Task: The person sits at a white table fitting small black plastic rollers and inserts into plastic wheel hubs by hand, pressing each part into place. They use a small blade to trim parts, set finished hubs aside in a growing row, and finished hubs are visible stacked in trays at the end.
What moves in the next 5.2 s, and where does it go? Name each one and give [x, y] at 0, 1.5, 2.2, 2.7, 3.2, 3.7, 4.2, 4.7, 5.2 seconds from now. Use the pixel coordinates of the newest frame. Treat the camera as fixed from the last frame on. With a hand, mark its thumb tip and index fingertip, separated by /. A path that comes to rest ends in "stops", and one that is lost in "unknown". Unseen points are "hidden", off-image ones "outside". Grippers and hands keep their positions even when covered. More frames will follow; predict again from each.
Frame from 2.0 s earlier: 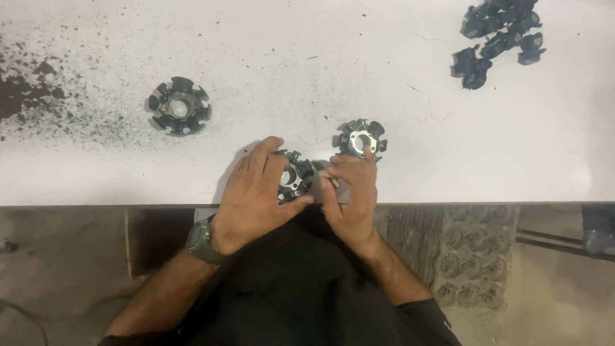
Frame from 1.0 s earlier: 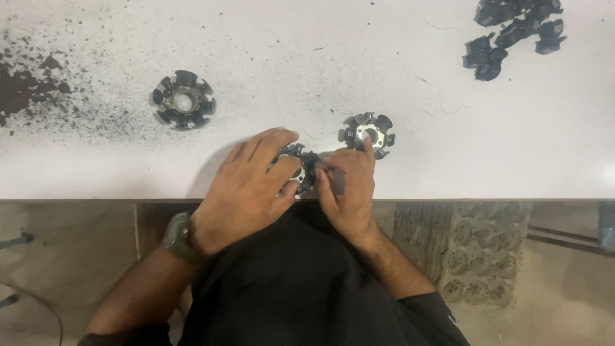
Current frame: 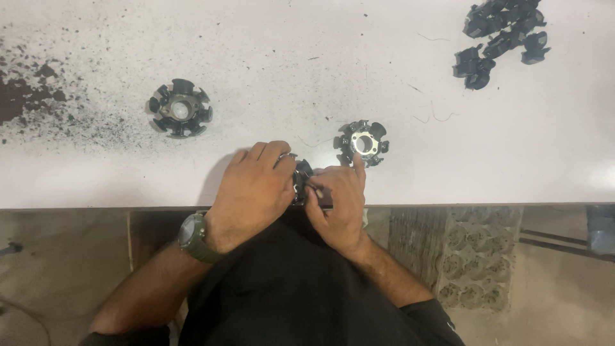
black spoked hub with metal centre: [289, 179] [267, 184] [268, 188] [259, 192] [250, 203] [264, 202] [269, 208] [268, 216] [265, 221]
small blade with taped handle: [316, 189] [287, 197] [292, 199] [273, 207] [279, 217] [291, 209] [298, 214] [288, 229] [278, 238]
left hand: [288, 184]/[289, 168] [265, 185]/[261, 175] [269, 186]/[262, 181] [255, 195]/[248, 192] [224, 198]/[210, 189] [260, 207]/[255, 195] [260, 207]/[263, 199] [259, 212]/[258, 204] [245, 224]/[246, 215]
right hand: [310, 188]/[314, 180] [281, 193]/[284, 187] [285, 197]/[293, 191] [267, 202]/[268, 198] [273, 212]/[276, 208] [285, 205]/[286, 199] [290, 211]/[292, 206] [280, 223]/[284, 219] [271, 230]/[273, 228]

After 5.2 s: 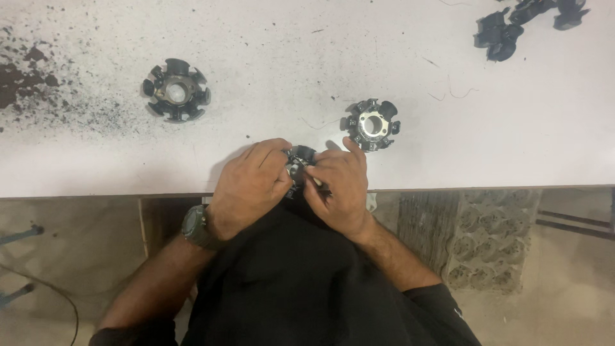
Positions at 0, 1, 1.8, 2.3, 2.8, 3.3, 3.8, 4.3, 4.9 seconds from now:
black spoked hub with metal centre: [296, 171] [327, 170] [337, 154] stops
black spoked hub with dull metal centre: [176, 90] [162, 96] [271, 169] [264, 171] [263, 169] [262, 170] [256, 172] [252, 175] [256, 179]
small blade with taped handle: [315, 181] [348, 170] [292, 180] [282, 185] [278, 182] [279, 186] [268, 190] [276, 188] [282, 188]
left hand: [282, 167]/[283, 158] [181, 105]/[107, 70] [265, 172]/[259, 160] [257, 175]/[254, 165] [259, 170]/[253, 165] [253, 171]/[246, 169] [243, 174]/[237, 170] [240, 184]/[230, 165] [244, 178]/[246, 164]
right hand: [307, 175]/[311, 169] [339, 164]/[344, 161] [285, 178]/[287, 169] [277, 180]/[274, 172] [273, 180]/[273, 172] [274, 181]/[270, 175] [263, 184]/[256, 177] [268, 182]/[267, 174] [275, 183]/[275, 175]

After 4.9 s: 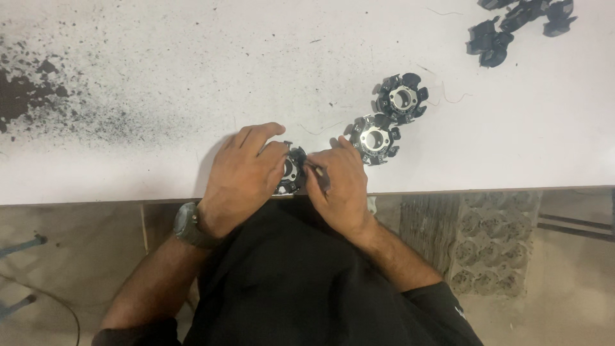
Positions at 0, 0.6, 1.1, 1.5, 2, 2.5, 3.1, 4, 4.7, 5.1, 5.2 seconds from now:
black spoked hub with dull metal centre: [284, 169] [289, 173] [291, 174] [291, 176] [290, 178] [288, 178] [354, 148] [415, 134] outside stops
small blade with taped handle: [316, 170] [314, 180] [310, 177] [307, 186] [303, 184] [294, 183] [456, 147] hidden hidden hidden hidden
pile of small black plastic rollers: [516, 21] [516, 21] [516, 21] [516, 21] [516, 21] [516, 21] [516, 21] [516, 21] [516, 21] [516, 21] [543, 22]
left hand: [282, 162]/[285, 148] [278, 163]/[279, 150] [277, 176]/[278, 164] [277, 165]/[275, 151] [271, 173]/[272, 160] [269, 179]/[268, 163] [370, 181]/[383, 128] [391, 150]/[430, 83] [232, 168]/[225, 131] [262, 166]/[257, 140] [267, 159]/[262, 139]
right hand: [309, 167]/[310, 158] [305, 176]/[308, 169] [300, 174]/[303, 165] [297, 184]/[300, 177] [294, 181]/[296, 174] [291, 182]/[289, 176] [454, 155]/[467, 150] [441, 143]/[444, 139] [373, 84]/[379, 79] unknown

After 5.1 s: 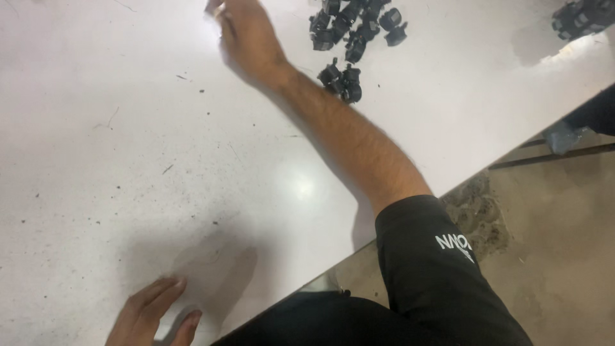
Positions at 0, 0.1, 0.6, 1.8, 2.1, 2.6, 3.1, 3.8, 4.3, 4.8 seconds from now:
small blade with taped handle: hidden hidden outside [221, 261] [253, 269] [271, 279] [223, 314] outside stops
pile of small black plastic rollers: [354, 40] [382, 32] [484, 1] hidden hidden hidden hidden hidden hidden hidden
small black plastic roller: hidden hidden hidden hidden hidden [146, 329] outside outside outside outside
small black plastic roller: hidden hidden hidden outside [160, 240] [155, 318] stops
left hand: [199, 308]/[181, 281] [206, 289]/[191, 269] [221, 280]/[210, 262] outside [198, 283]/[167, 237] outside/[158, 316] outside/[195, 342] outside outside outside

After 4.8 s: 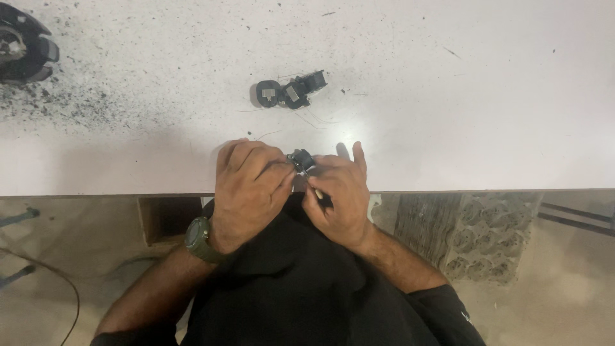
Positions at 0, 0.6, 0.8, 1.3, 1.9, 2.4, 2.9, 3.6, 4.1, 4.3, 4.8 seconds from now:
small blade with taped handle: [315, 190] [318, 196] [329, 175] [321, 150] [318, 155] [314, 154] [321, 181] [324, 195] [329, 199] [330, 196] [356, 155]
small black plastic roller: [302, 161] [302, 161] [301, 161] [303, 168] [298, 169] [297, 171] [304, 169] [316, 167] [317, 169] [319, 168] [355, 131]
small black plastic roller: [268, 93] [268, 93] [268, 93] [268, 93] [268, 93] [268, 93] [268, 93] [268, 93] [268, 93] [268, 93] [268, 112]
left hand: [292, 173]/[289, 168] [289, 177]/[289, 169] [282, 171]/[282, 149] [290, 170]/[290, 160] [282, 174]/[281, 174] [285, 176]/[284, 170] [286, 177]/[284, 172] [303, 179]/[300, 170] [303, 180]/[301, 173] [306, 182]/[304, 174] [273, 126]/[267, 113]
right hand: [310, 186]/[315, 183] [309, 182]/[308, 182] [323, 182]/[319, 176] [307, 182]/[314, 159] [300, 186]/[309, 165] [303, 188]/[307, 167] [315, 191]/[319, 185] [319, 189]/[319, 183] [323, 191]/[328, 187] [324, 189]/[326, 185] [351, 167]/[347, 160]

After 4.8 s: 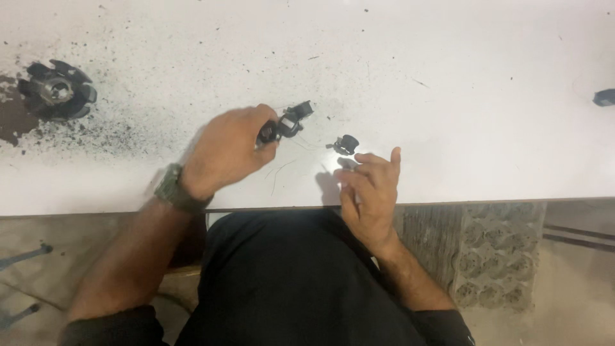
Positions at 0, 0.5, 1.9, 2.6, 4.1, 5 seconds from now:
small blade with taped handle: [346, 166] [313, 170] [300, 202] [300, 207] [304, 176] [302, 177]
small black plastic roller: [267, 132] [296, 186] [288, 181] [285, 180] [290, 193] [287, 193]
left hand: [272, 145]/[267, 134] [281, 200]/[294, 167] [285, 191]/[281, 190] [276, 189]/[276, 183] [276, 204]/[276, 194] [269, 204]/[268, 196]
right hand: [343, 178]/[338, 171] [300, 202]/[306, 179] [297, 202]/[297, 197] [299, 201]/[295, 199] [293, 207]/[295, 185] [289, 205]/[296, 189]

